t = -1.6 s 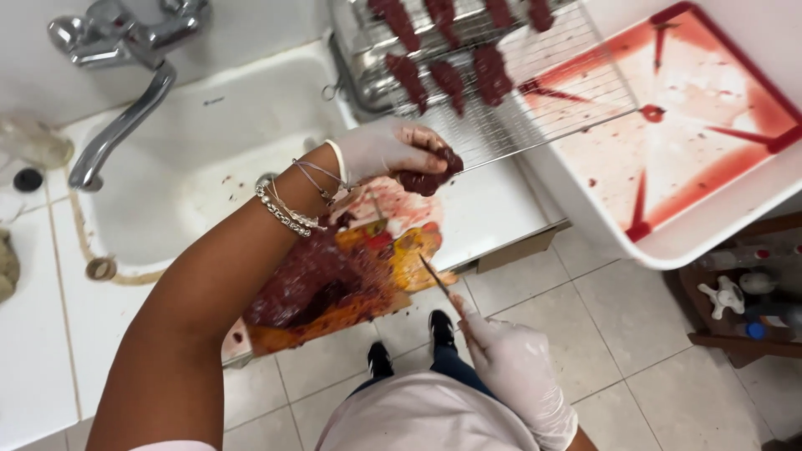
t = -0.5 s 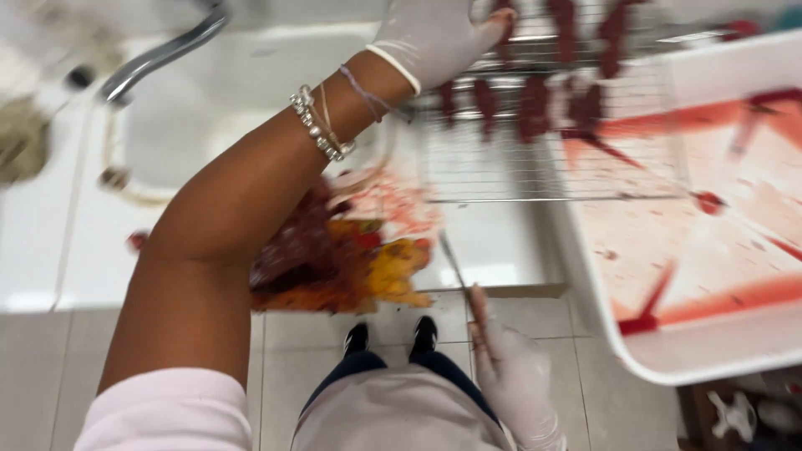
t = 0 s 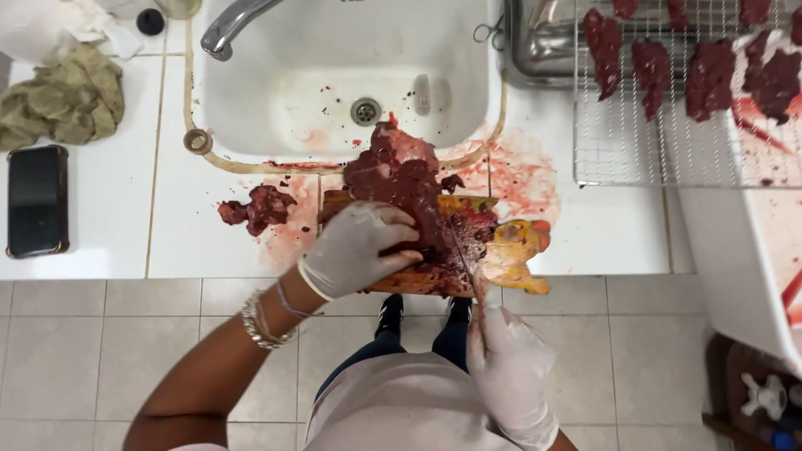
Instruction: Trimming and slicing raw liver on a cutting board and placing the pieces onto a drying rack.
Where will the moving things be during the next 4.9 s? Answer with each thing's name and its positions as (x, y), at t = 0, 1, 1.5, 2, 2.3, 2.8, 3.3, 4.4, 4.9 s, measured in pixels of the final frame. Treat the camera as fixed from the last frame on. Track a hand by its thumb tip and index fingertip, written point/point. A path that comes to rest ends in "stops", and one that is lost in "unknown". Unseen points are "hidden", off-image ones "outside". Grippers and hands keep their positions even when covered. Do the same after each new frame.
small kitchen knife: (472, 282) (441, 264) (450, 279) (454, 287) (452, 276) (458, 288) (451, 272) (486, 289) (456, 293)
large piece of raw liver: (395, 200) (388, 202) (381, 199) (374, 197) (374, 196) (372, 194) (370, 194) (375, 196) (375, 200)
left hand: (420, 256)/(417, 239) (425, 249)/(425, 239) (426, 251)/(430, 237) (425, 251)/(431, 239) (424, 251)/(430, 239) (424, 253)/(431, 241) (424, 256)/(431, 244) stops
right hand: (483, 312)/(480, 275) (463, 310)/(444, 265) (465, 326)/(452, 293) (473, 329)/(460, 296) (466, 314)/(454, 283) (474, 329)/(462, 295) (466, 313)/(454, 277) (506, 323)/(495, 306) (469, 332)/(462, 303)

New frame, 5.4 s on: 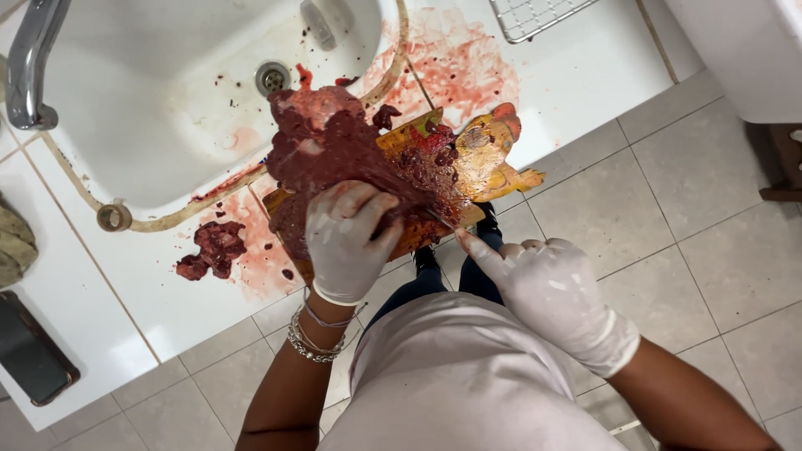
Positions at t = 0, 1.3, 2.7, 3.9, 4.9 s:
small kitchen knife: (456, 231) (413, 204) (386, 185) (422, 214) (398, 187)
left hand: (398, 208)/(396, 199) (393, 220)/(394, 209) (382, 213)/(361, 189) (380, 206)/(359, 176) (381, 206)/(361, 183)
right hand: (513, 263)/(467, 235) (454, 235)/(419, 206) (431, 220)/(390, 188) (452, 255)/(428, 223) (439, 227)/(403, 191)

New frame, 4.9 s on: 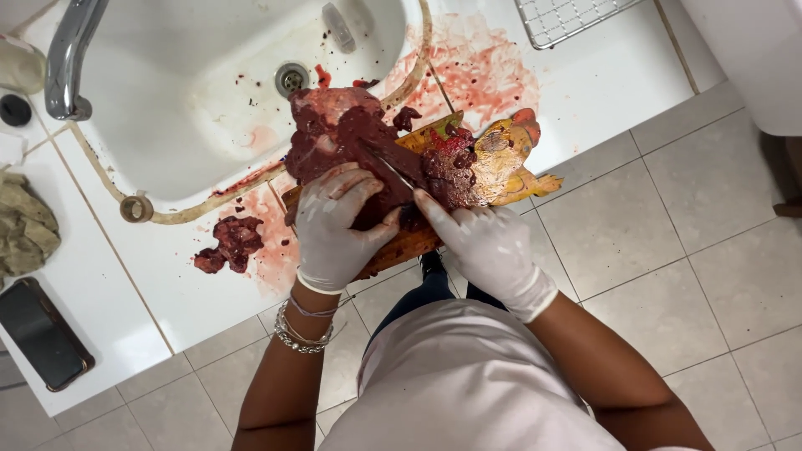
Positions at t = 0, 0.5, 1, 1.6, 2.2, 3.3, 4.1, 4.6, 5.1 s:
small kitchen knife: (415, 190) (458, 222) (466, 223) (490, 243) (469, 209) (456, 186) (430, 164) (425, 148) (434, 147)
large piece of raw liver: (350, 157) (353, 162) (351, 162) (362, 196) (369, 188) (358, 186) (356, 186) (353, 186) (347, 184)
left hand: (398, 208)/(380, 185) (395, 211)/(375, 192) (391, 211)/(371, 188) (404, 179)/(398, 165) (410, 139)/(400, 134) (410, 104)/(429, 101) (435, 104)/(392, 66) (443, 101)/(395, 70) (437, 90)/(376, 62)
right hand: (454, 231)/(420, 194) (496, 261)/(475, 236) (514, 264)/(481, 239) (534, 280)/(500, 252) (513, 247)/(480, 219) (519, 212)/(464, 190) (494, 183)/(432, 163) (477, 174)/(428, 149) (484, 154)/(431, 150)

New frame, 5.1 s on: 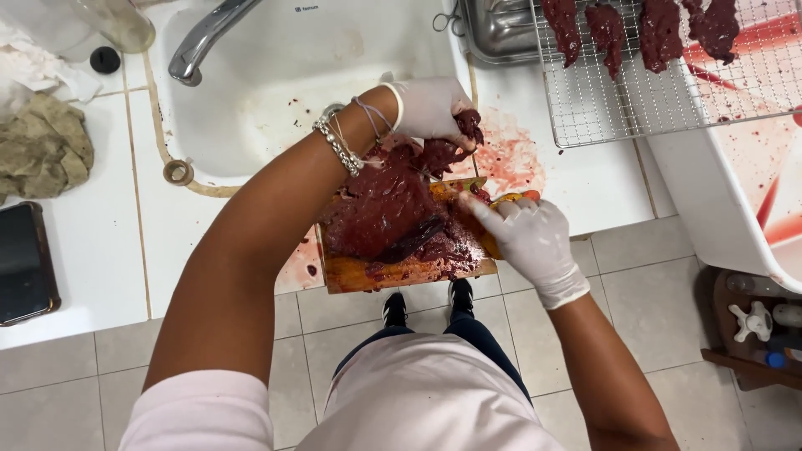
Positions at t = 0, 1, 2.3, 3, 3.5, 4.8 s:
small kitchen knife: (461, 195) (459, 171) (495, 249) (468, 213) (444, 171) (442, 158)
left hand: (479, 152)/(444, 118) (468, 134)/(441, 128) (383, 167)/(394, 166) (382, 166)/(384, 161) (355, 174)/(363, 178) (351, 176)/(358, 178)
right hand: (497, 214)/(461, 195) (497, 192)/(465, 170) (511, 277)/(505, 241) (481, 227)/(472, 205) (465, 177)/(454, 165) (460, 164)/(450, 154)

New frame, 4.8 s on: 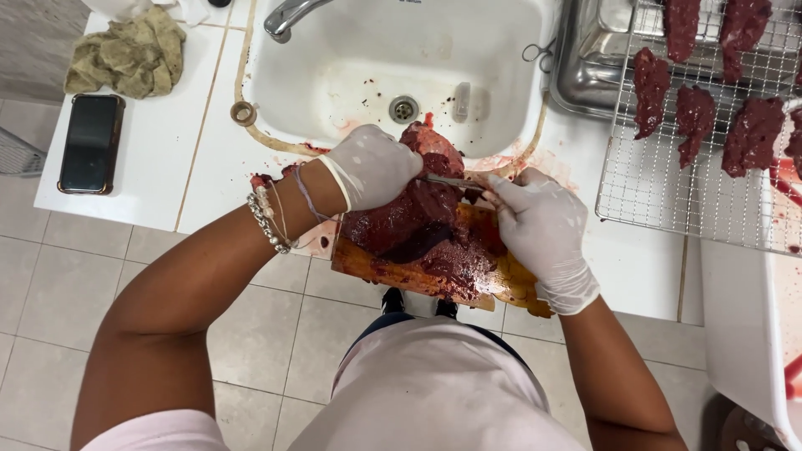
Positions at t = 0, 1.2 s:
left hand: (390, 173)/(396, 176) (377, 172)/(370, 173)
right hand: (494, 198)/(488, 184) (507, 173)/(491, 161)

